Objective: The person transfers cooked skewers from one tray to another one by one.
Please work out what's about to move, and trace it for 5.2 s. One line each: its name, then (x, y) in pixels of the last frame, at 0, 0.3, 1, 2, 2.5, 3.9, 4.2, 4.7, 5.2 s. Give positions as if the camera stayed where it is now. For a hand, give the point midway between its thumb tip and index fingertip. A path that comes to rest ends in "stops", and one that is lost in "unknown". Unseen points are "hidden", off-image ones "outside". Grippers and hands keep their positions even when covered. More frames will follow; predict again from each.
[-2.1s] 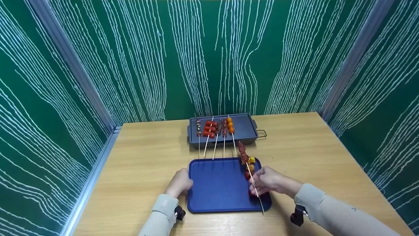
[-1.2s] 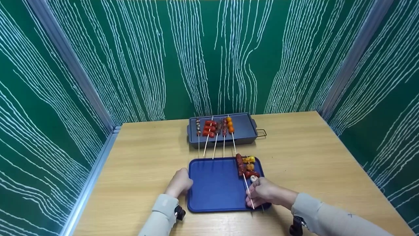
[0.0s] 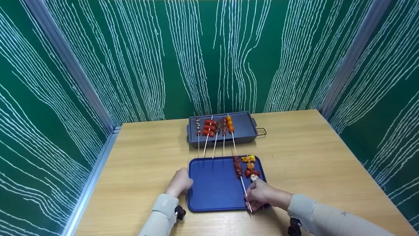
right hand: (255, 198) (255, 198) (255, 197) (255, 190) (253, 172) (251, 143) (249, 140) (247, 136) (245, 136)

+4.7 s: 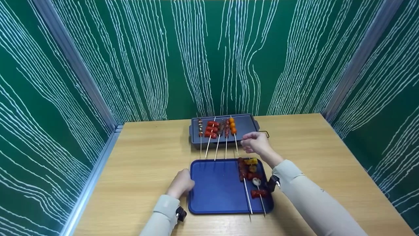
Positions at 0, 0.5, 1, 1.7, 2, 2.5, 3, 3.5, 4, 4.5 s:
right hand: (250, 139) (247, 139) (246, 141) (244, 143) stops

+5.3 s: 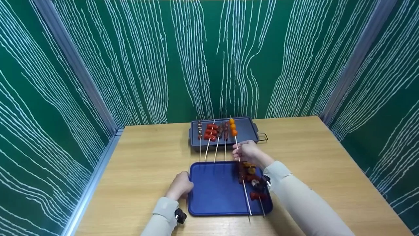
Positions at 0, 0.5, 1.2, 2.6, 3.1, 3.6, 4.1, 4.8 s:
skewer with three orange balls: (234, 133) (235, 134) (236, 136) (239, 141) (241, 145) (240, 149) (240, 151) (238, 161)
right hand: (243, 149) (243, 150) (244, 152) (246, 159) (248, 164) (248, 168) (247, 171) (245, 182)

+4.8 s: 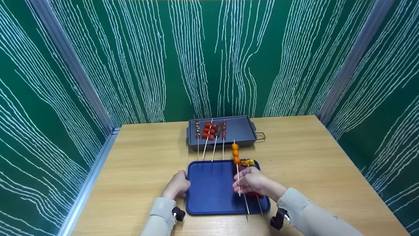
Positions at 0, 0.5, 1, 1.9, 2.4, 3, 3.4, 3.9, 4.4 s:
skewer with three orange balls: (236, 160) (236, 166) (234, 172) (233, 176) (233, 178) stops
right hand: (243, 180) (243, 186) (243, 193) (242, 196) stops

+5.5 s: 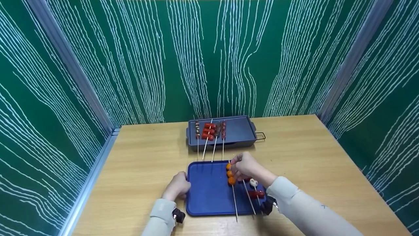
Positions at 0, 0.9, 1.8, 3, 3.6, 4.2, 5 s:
right hand: (240, 167) (237, 150) (233, 146) (230, 149) (228, 149) (229, 149) (230, 146)

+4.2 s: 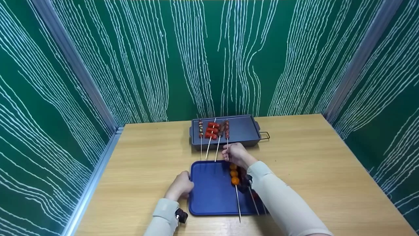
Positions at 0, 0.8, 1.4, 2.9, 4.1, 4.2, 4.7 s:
thin red meat skewer: (227, 136) (228, 133) (228, 131) (233, 129) (231, 132) stops
right hand: (233, 149) (234, 146) (234, 144) (238, 145) (237, 151) (237, 151) (240, 153)

